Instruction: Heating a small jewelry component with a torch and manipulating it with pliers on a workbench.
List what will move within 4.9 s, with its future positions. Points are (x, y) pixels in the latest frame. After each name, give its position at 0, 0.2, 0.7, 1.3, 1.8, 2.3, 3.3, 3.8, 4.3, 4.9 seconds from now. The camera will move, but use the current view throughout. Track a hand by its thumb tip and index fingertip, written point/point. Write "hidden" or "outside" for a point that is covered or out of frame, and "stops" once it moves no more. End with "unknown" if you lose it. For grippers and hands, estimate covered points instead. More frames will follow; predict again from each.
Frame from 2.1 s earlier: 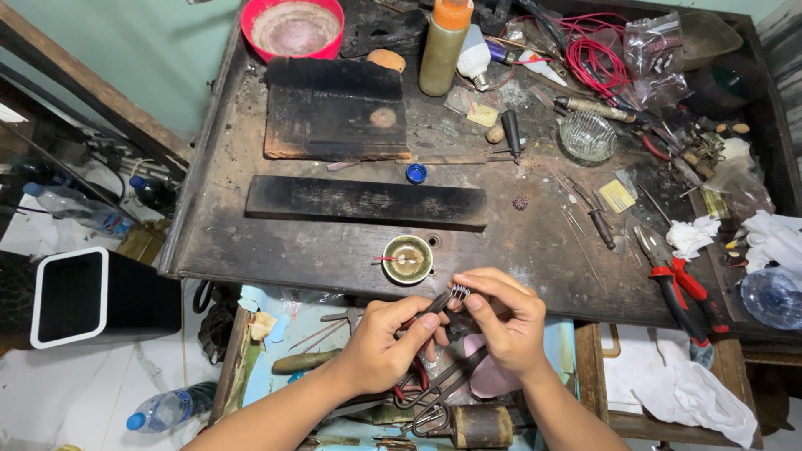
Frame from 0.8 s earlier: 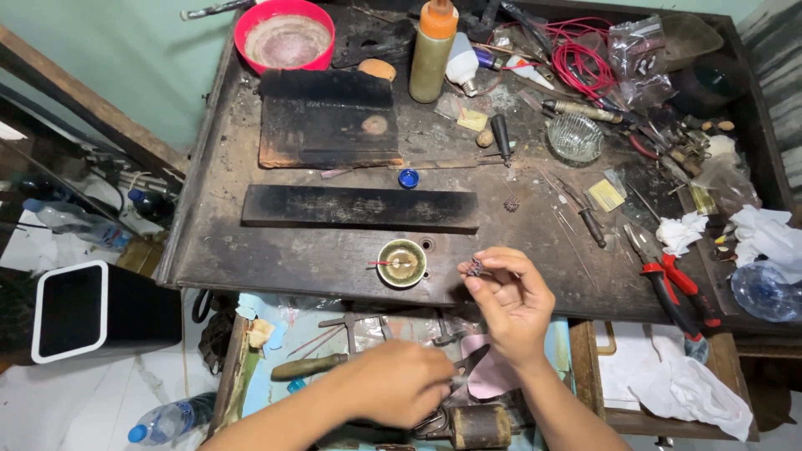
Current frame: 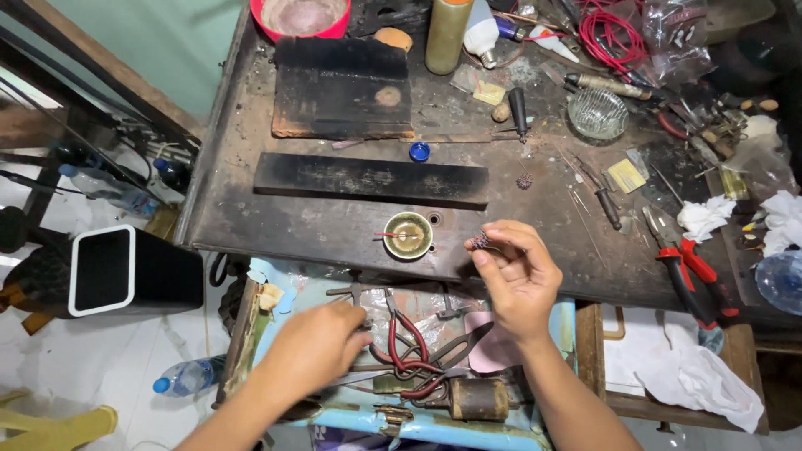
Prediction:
small beaded jewelry component: (480, 241) (481, 240) (484, 242) (483, 241) (481, 244) (484, 243) (513, 234) (500, 238) (492, 246) (489, 245)
small red-handled pliers: (420, 383) (420, 383) (420, 383) hidden hidden (377, 316) (366, 303) stops
small red-handled pliers: (401, 333) (401, 333) (401, 333) (401, 333) (424, 349) (374, 320) (361, 305) stops
dark metal shears: (456, 348) (456, 348) (456, 348) (456, 348) (456, 348) (456, 348) (415, 324) (445, 299) stops
wooden-handled file: (310, 331) (310, 331) (310, 331) (310, 331) (310, 331) (312, 313) (302, 300) stops
left hand: (368, 338)/(353, 335) (355, 332)/(345, 324) (378, 356)/(368, 356) (424, 392)/(419, 371) (407, 332)/(397, 315) (369, 365)/(392, 333) (403, 359)/(393, 350) (441, 340)/(449, 324) (440, 336)/(437, 329) (437, 331)/(442, 325)
right hand: (479, 252)/(487, 238) (483, 251)/(489, 239) (484, 249)/(490, 238) (484, 251)/(491, 239) (483, 252)/(490, 241) (485, 253)/(490, 242) (511, 246)/(523, 230) (498, 250)/(505, 235) (490, 254)/(499, 243) (486, 256)/(495, 244)

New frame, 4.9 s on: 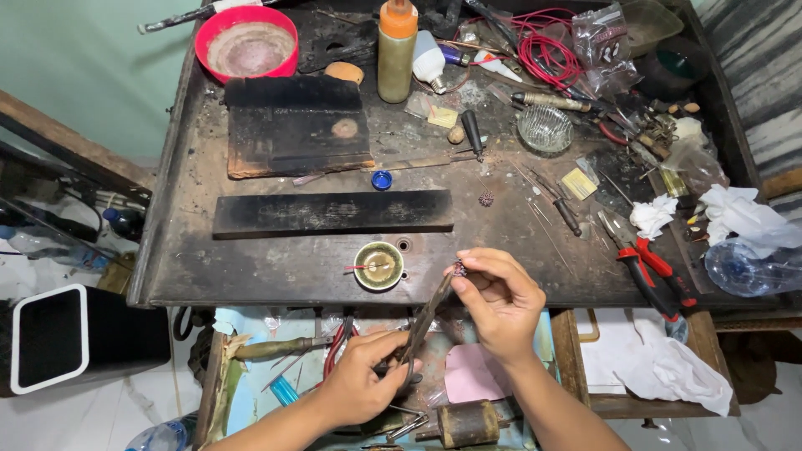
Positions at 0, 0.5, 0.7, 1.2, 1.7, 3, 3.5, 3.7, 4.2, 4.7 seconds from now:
dark metal shears: (421, 327) (421, 330) (422, 331) (417, 329) (420, 326) (413, 324) (413, 324) (412, 325) (412, 336) (391, 421)
left hand: (418, 360)/(422, 354) (419, 370)/(427, 362) (420, 371)/(429, 364) (418, 367)/(427, 348) (418, 364)/(427, 351) (415, 360)/(416, 360) (415, 360)/(413, 365) (414, 359)/(412, 366) (413, 367)/(421, 363) (371, 423)/(362, 417)

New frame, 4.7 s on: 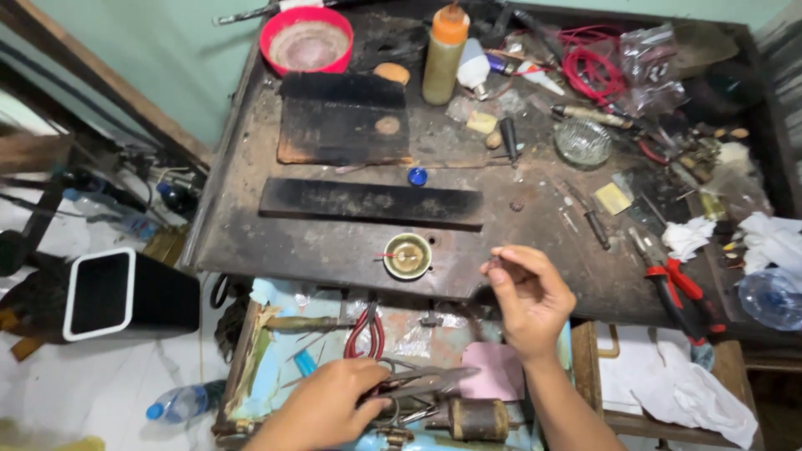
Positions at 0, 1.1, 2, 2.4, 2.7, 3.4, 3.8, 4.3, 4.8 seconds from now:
small beaded jewelry component: (494, 263) (491, 263) (483, 265) (462, 274) (452, 284) (449, 291) stops
small red-handled pliers: (367, 332) (373, 331) (427, 318) (432, 323) (432, 325) stops
dark metal shears: (416, 382) (368, 397) stops
left hand: (387, 401)/(379, 394) (337, 338)/(360, 329) (429, 303)/(438, 323) (432, 314)/(444, 331) (436, 318)/(446, 335) (436, 323)/(439, 341) (435, 323)/(433, 345) (436, 324)/(442, 342) (437, 327)/(444, 341)
right hand: (495, 268)/(498, 257) (490, 273)/(498, 249) (491, 272)/(491, 253) (467, 285)/(471, 267) (460, 293)/(460, 278) (457, 299)/(455, 289) stops

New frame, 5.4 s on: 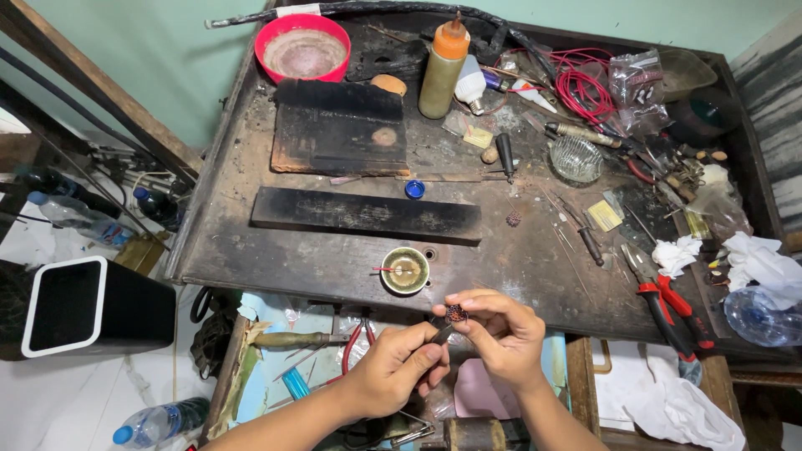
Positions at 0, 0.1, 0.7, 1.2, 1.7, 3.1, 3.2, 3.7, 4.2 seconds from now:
small beaded jewelry component: (455, 313) (455, 313) (456, 311) (469, 300) (470, 294) (453, 308) stops
left hand: (440, 348)/(439, 366) (441, 348)/(439, 366) (441, 347)/(446, 362) (439, 341)/(445, 357) (437, 335)/(445, 349) (436, 333)/(445, 344) (436, 333)/(446, 343) (435, 334)/(444, 344) (434, 335)/(437, 349)
right hand: (458, 320)/(463, 310) (458, 320)/(463, 310) (457, 321)/(463, 306) (460, 309)/(477, 295) (465, 305)/(478, 291) (463, 314)/(458, 301) stops

